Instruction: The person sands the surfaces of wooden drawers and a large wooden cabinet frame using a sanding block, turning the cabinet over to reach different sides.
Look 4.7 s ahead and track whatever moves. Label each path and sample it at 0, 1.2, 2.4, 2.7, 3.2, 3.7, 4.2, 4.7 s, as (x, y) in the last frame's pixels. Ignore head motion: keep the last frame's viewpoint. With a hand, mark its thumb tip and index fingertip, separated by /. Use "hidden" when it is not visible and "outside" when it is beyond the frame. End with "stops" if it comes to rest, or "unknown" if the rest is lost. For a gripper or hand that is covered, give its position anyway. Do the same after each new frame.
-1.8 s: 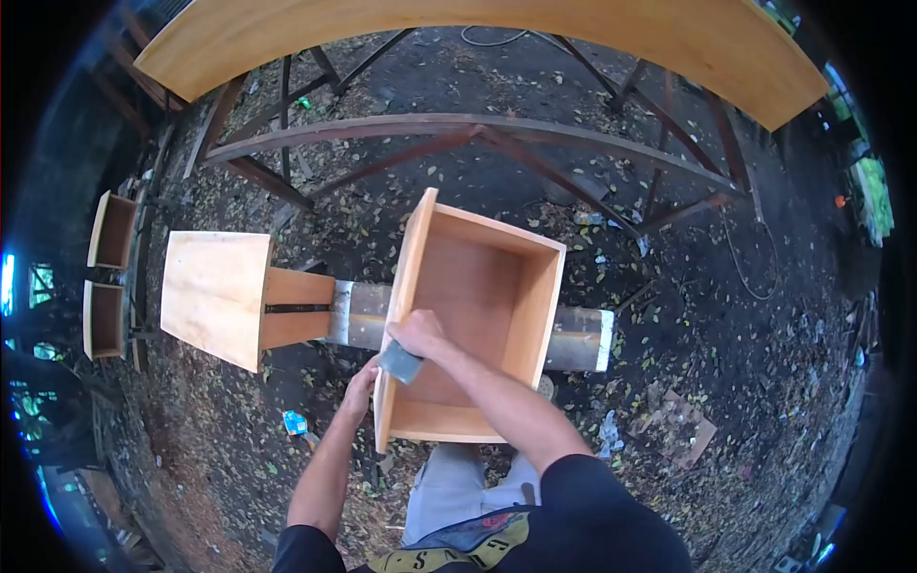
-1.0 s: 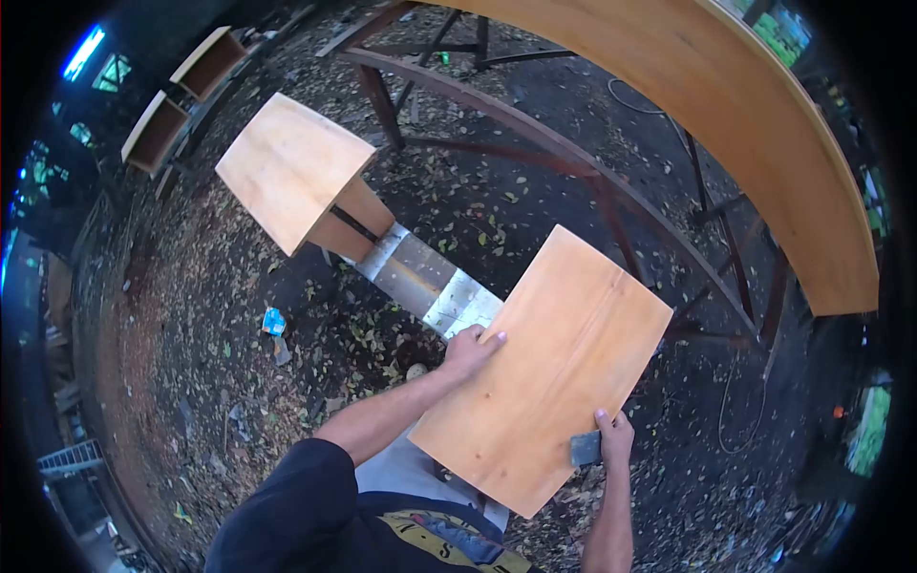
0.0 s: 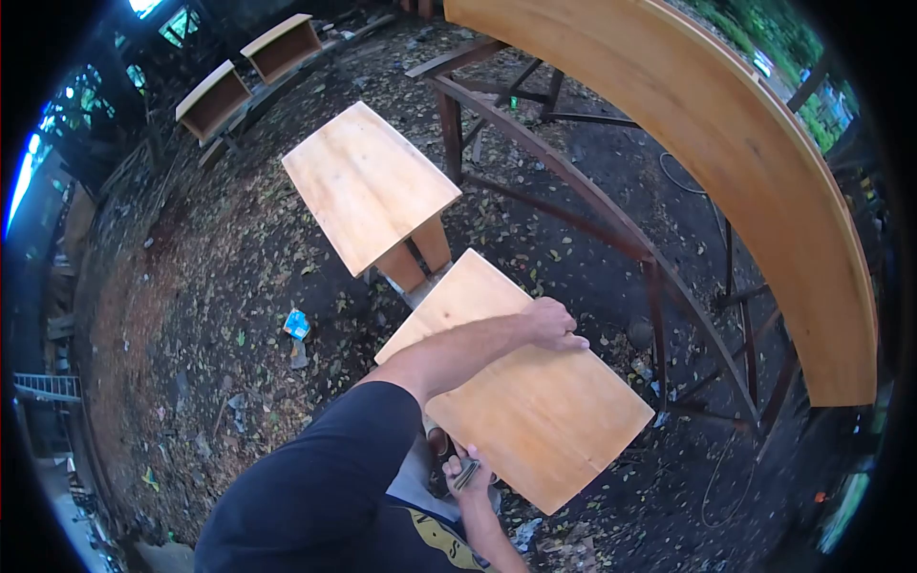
wooden drawer with pale front panel: (513, 381) (524, 375) (534, 380) stops
folded gray sandpaper: (466, 473) (491, 499) (616, 492) (595, 520) outside outside outside outside
left hand: (586, 346)/(557, 338) (566, 361)/(577, 334) (494, 480)/(491, 475) (491, 483)/(491, 482) outside outside outside outside
right hand: (473, 447)/(462, 434) (505, 463)/(485, 476) (637, 488)/(638, 484) (602, 530)/(599, 532) (550, 566)/(541, 569) outside outside outside

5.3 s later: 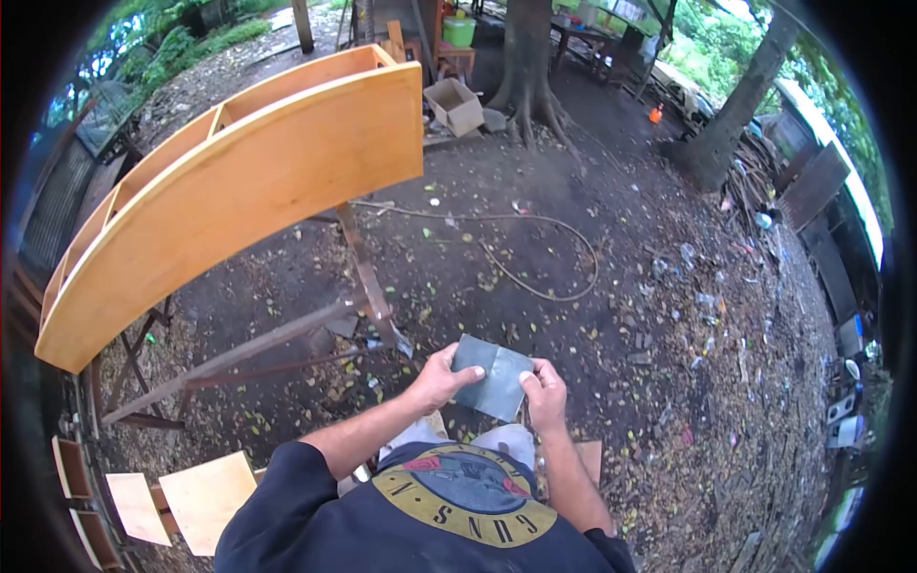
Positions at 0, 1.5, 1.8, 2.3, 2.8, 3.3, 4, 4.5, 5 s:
folded gray sandpaper: (491, 378) (527, 186) (496, 165) (483, 147) (450, 106) (434, 31) (416, 43) (399, 60) (394, 56)
left hand: (481, 370)/(481, 353) (419, 58)/(411, 49) (402, 52)/(391, 54) (391, 47)/(379, 29) (369, 41)/(358, 29) (418, 29)/(410, 23) (362, 40)/(352, 40) (337, 68)/(326, 78) (337, 69)/(327, 79)
right hand: (523, 375)/(520, 365) (532, 182)/(524, 177) (501, 162)/(491, 157) (487, 142)/(476, 143) (457, 104)/(442, 99) (432, 28)/(411, 35) (431, 51)/(414, 39) (417, 67)/(398, 61) (410, 62)/(392, 57)

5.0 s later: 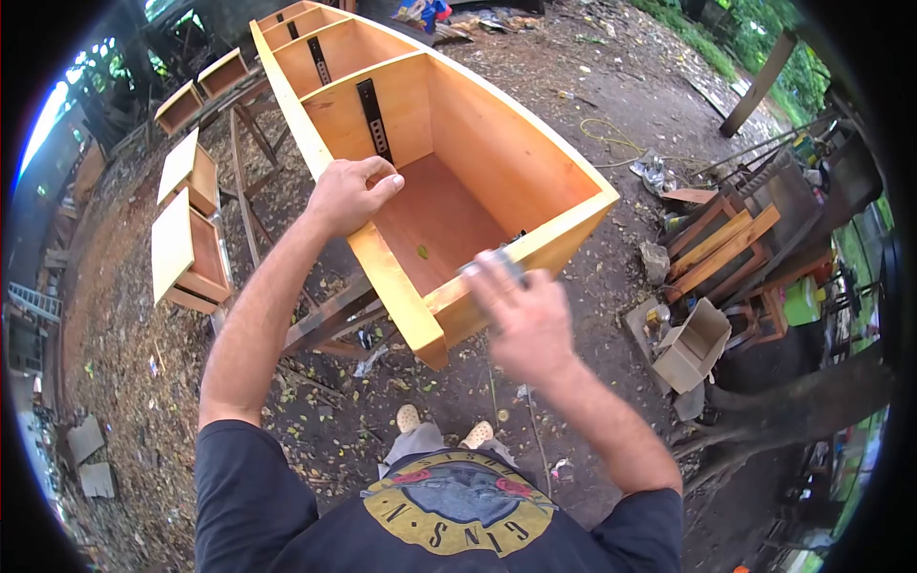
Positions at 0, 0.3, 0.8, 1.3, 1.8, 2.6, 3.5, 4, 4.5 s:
folded gray sandpaper: (499, 271) (476, 285) (506, 267) (483, 272) (490, 271) (477, 273) (482, 285) (596, 204) (583, 218)
right hand: (507, 313)/(480, 269) (494, 318)/(466, 279) (510, 305)/(486, 264) (481, 310)/(460, 290) (492, 300)/(474, 278) (499, 285)/(474, 268) (499, 320)/(466, 282) (598, 235)/(578, 203) (590, 248)/(573, 211)

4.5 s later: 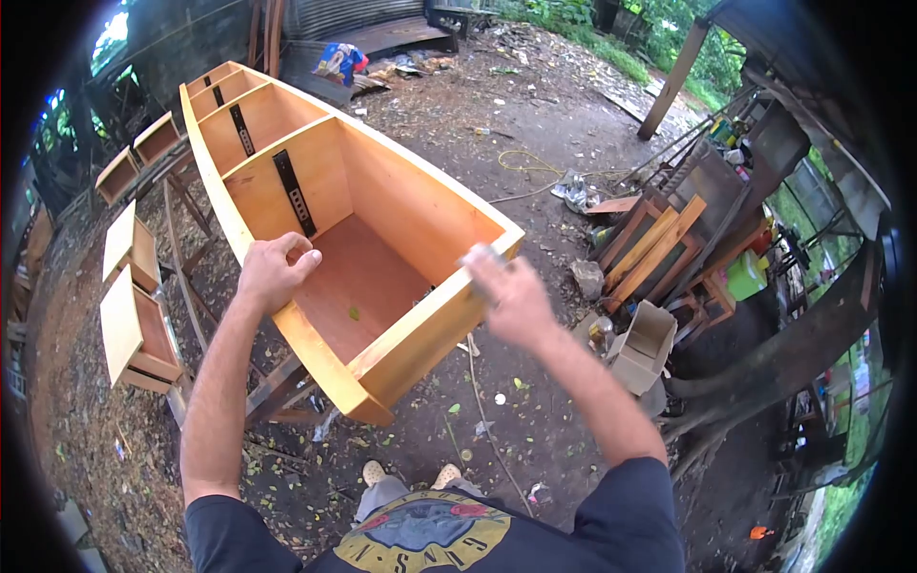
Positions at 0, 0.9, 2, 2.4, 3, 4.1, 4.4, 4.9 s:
folded gray sandpaper: (486, 264) (496, 256) (507, 254) (508, 260) (376, 344) (365, 393) (375, 397) (385, 411)
right hand: (498, 290)/(474, 259) (504, 280)/(482, 252) (504, 279)/(489, 246) (493, 291)/(494, 251) (382, 389)/(359, 360) (401, 427)/(380, 390) (406, 431)/(386, 393) (416, 435)/(399, 397)

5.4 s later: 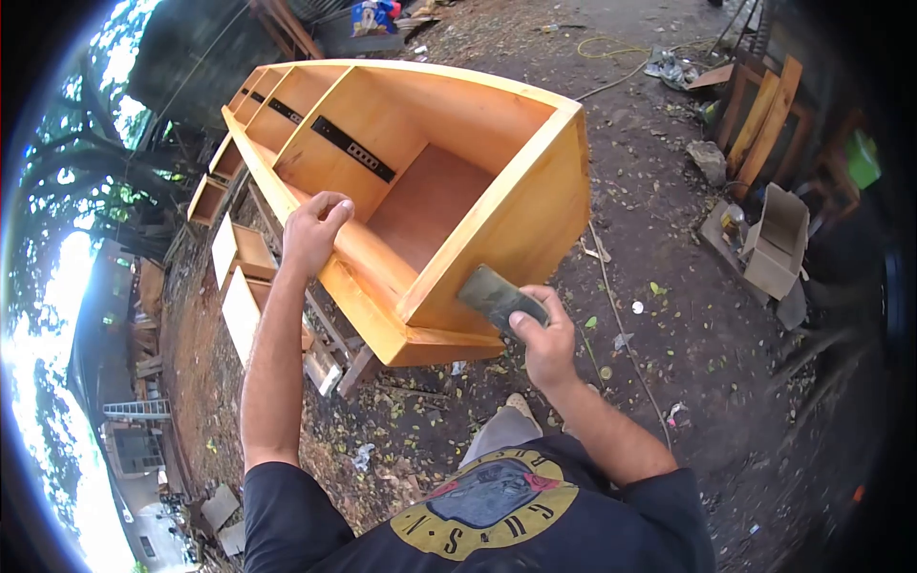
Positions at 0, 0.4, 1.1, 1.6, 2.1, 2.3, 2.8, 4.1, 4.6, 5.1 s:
folded gray sandpaper: (499, 299) (453, 312) (438, 304) (468, 315) (504, 326) (511, 332) (514, 335) (473, 346) (443, 350) (409, 348)
right hand: (515, 317)/(512, 297) (458, 318)/(471, 294) (411, 322)/(448, 297) (450, 330)/(479, 320) (493, 334)/(512, 325) (507, 337)/(521, 329) (520, 341)/(514, 330) (472, 358)/(462, 327) (446, 361)/(432, 324) (431, 361)/(415, 322)

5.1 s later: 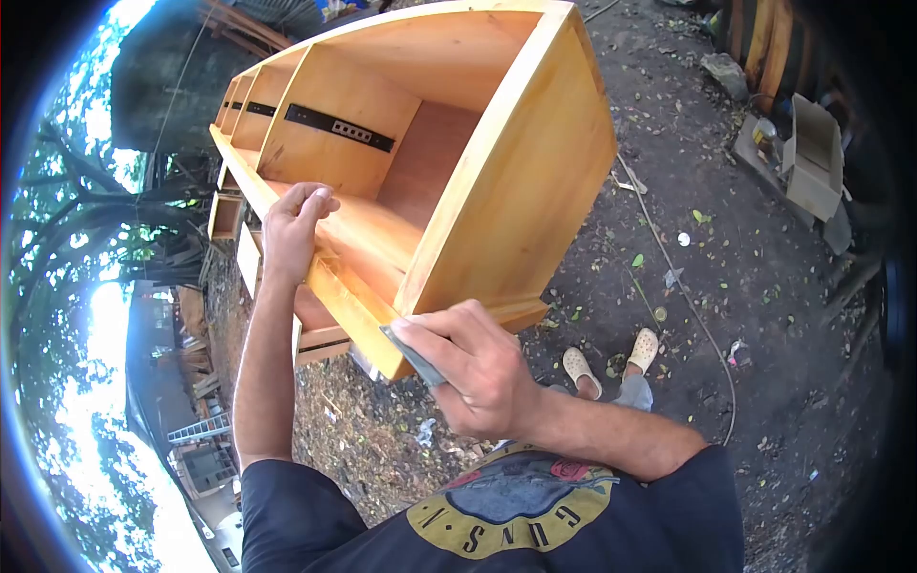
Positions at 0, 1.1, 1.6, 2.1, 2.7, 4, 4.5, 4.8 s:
folded gray sandpaper: (413, 357) (411, 329) (408, 337) (439, 342) (478, 318) (540, 307) (521, 317) (492, 323)
right hand: (447, 366)/(411, 325) (445, 366)/(421, 328) (449, 368)/(419, 332) (462, 345)/(424, 319) (501, 325)/(481, 309) (546, 317)/(535, 299) (540, 328)/(525, 306) (506, 341)/(490, 315)

